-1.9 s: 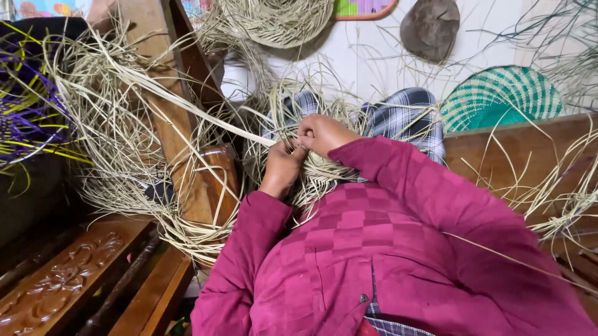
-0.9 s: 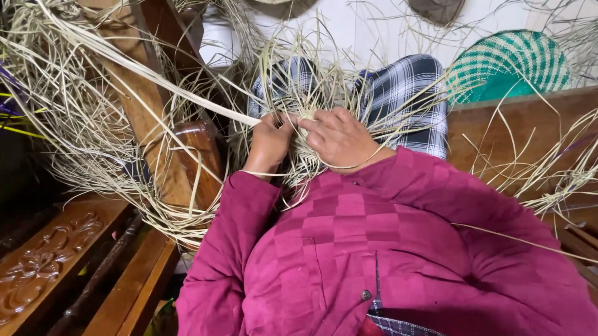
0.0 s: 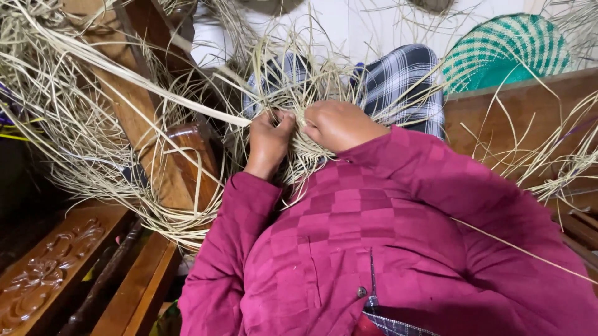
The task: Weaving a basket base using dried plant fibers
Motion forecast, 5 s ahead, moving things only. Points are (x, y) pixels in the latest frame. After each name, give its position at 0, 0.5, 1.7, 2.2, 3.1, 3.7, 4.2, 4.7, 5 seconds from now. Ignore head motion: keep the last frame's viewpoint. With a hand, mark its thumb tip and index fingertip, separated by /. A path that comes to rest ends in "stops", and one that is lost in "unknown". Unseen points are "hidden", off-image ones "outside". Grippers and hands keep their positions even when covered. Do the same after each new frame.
woven straw basket base: (305, 129) (305, 130) (310, 134) (311, 133) (316, 131) (317, 128) (314, 131) (315, 131) (316, 126)
left hand: (295, 117)/(294, 121) (297, 118)/(296, 120) (301, 118)/(300, 120) (303, 119)/(301, 120) (303, 120)/(300, 121) (305, 118)/(303, 120) (304, 115)/(298, 116) stops
right hand: (307, 124)/(316, 125) (310, 129)/(311, 134) (314, 122)/(315, 125) (313, 123)/(316, 132) (304, 104)/(308, 109) (306, 108)/(305, 111) (314, 118)/(312, 120) (322, 123)/(335, 129) (319, 130)/(320, 139)

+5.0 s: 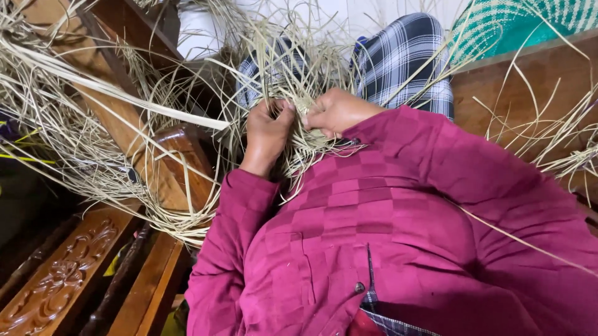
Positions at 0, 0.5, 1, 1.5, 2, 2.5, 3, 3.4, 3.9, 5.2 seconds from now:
right hand: (310, 123)/(313, 132) (289, 89)/(295, 98) (299, 89)/(302, 99) (296, 91)/(304, 95) (295, 88)/(303, 97) (296, 86)/(313, 93) (289, 94)/(306, 104) (301, 109)/(309, 112) (300, 126)/(299, 117) (330, 111)/(323, 97)

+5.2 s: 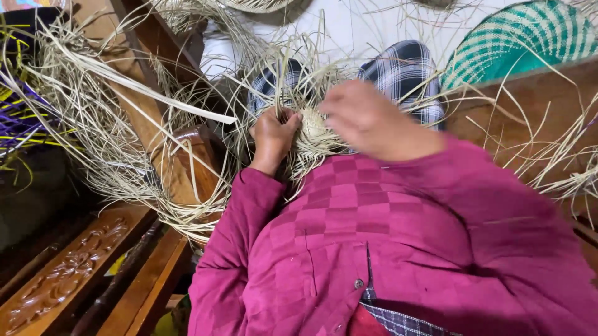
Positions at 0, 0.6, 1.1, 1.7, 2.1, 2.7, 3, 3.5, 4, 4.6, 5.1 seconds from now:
woven straw basket base: (314, 127) (304, 134) (297, 135) (300, 132) (300, 132) (301, 132) (303, 132) (301, 131) (302, 134) (305, 138) (306, 137)
left hand: (303, 119)/(296, 122) (282, 132)/(280, 139) (277, 134)/(281, 144) (277, 134)/(281, 142) (280, 131)/(285, 137) (278, 132)/(285, 137) (290, 128)/(289, 138) (286, 129)/(286, 136) (286, 126)/(285, 135) (291, 129)/(291, 133) (292, 130)/(291, 134)
right hand: (336, 118)/(330, 104) (312, 145)/(311, 135) (304, 132)/(297, 125) (310, 136)/(300, 125) (309, 128)/(293, 121) (314, 127)/(293, 119) (312, 127)/(291, 119) (307, 140)/(300, 126) (308, 134)/(303, 128) (289, 118)/(286, 118) (284, 123)/(286, 120)

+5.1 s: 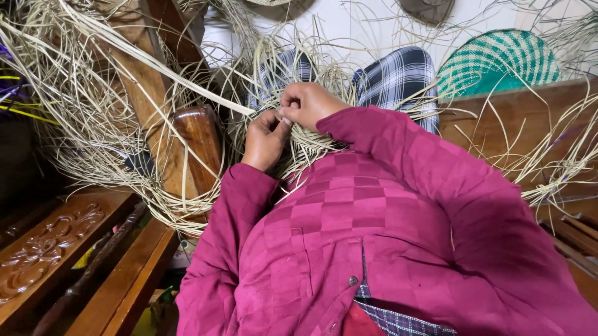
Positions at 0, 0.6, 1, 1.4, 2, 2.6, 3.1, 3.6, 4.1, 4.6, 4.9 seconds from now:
woven straw basket base: (305, 131) (305, 129) (302, 130) (302, 132) (304, 130) (305, 130) (309, 131) (311, 131) (311, 123) (313, 115) (307, 122)
left hand: (291, 122)/(290, 127) (290, 122)/(290, 126) (285, 119)/(287, 123) (287, 120)/(287, 125) (290, 119)/(292, 125) (288, 117)/(292, 122) (292, 119)/(294, 124) (296, 118)/(294, 128) (290, 114)/(290, 116) (290, 107)/(287, 116) (288, 110)/(291, 119)
right hand: (284, 114)/(285, 111) (284, 113)/(285, 109) (301, 138)/(308, 136) (298, 134)/(302, 134) (300, 130)/(303, 131) (306, 121)/(299, 125) (303, 113)/(296, 112) (296, 115)/(298, 113) (309, 112)/(309, 105) (302, 150)/(300, 148) (308, 119)/(306, 123)

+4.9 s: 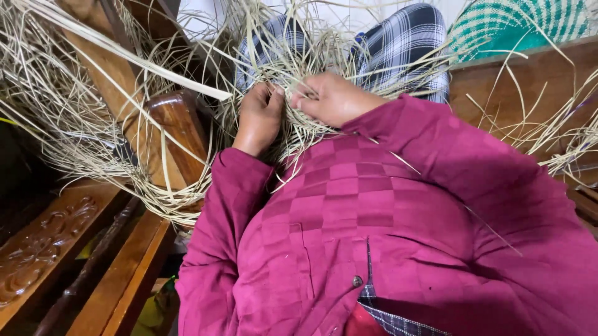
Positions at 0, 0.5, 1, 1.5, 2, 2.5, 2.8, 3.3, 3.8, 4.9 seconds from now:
woven straw basket base: (300, 105) (300, 106) (307, 109) (308, 111) (308, 112) (309, 109) (312, 111) (310, 110) (311, 109) (307, 104)
left hand: (280, 91)/(283, 102) (283, 92)/(285, 101) (290, 96)/(291, 98) (290, 98)/(289, 100) (290, 93)/(291, 103) (292, 91)/(294, 98) (295, 95)/(296, 94) (294, 98)/(292, 91) (290, 92)/(293, 97) (290, 91)/(294, 96)
right hand: (301, 102)/(299, 106) (296, 103)/(299, 103) (291, 86)/(281, 78) (298, 92)/(291, 89) (293, 103)/(304, 99) (303, 101)/(317, 105) (306, 89)/(298, 89) (298, 90)/(295, 84) (301, 103)/(305, 99) (306, 95)/(300, 94)

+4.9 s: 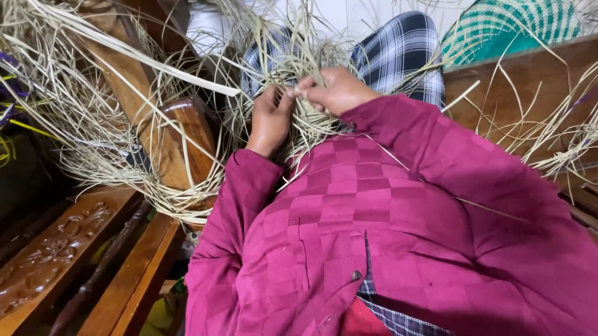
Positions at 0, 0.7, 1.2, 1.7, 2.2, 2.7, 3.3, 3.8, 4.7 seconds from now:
woven straw basket base: (308, 108) (302, 105) (298, 103) (292, 107) (291, 115) (294, 118) (294, 114) (291, 119) (288, 118)
left hand: (292, 96)/(296, 101) (288, 101)/(289, 102) (280, 93)/(283, 104) (269, 115)/(270, 119) (272, 116)/(275, 121) (278, 113)/(281, 122) (273, 111)/(275, 114) (275, 112)/(277, 114) (270, 113)/(274, 119)
right hand: (307, 99)/(301, 98) (378, 66)/(373, 64) (296, 124)/(298, 110) (301, 118)/(298, 111) (296, 106)/(289, 104) (274, 109)/(275, 105) (292, 104)/(288, 107) (289, 117)/(300, 119) (287, 115)/(284, 110)

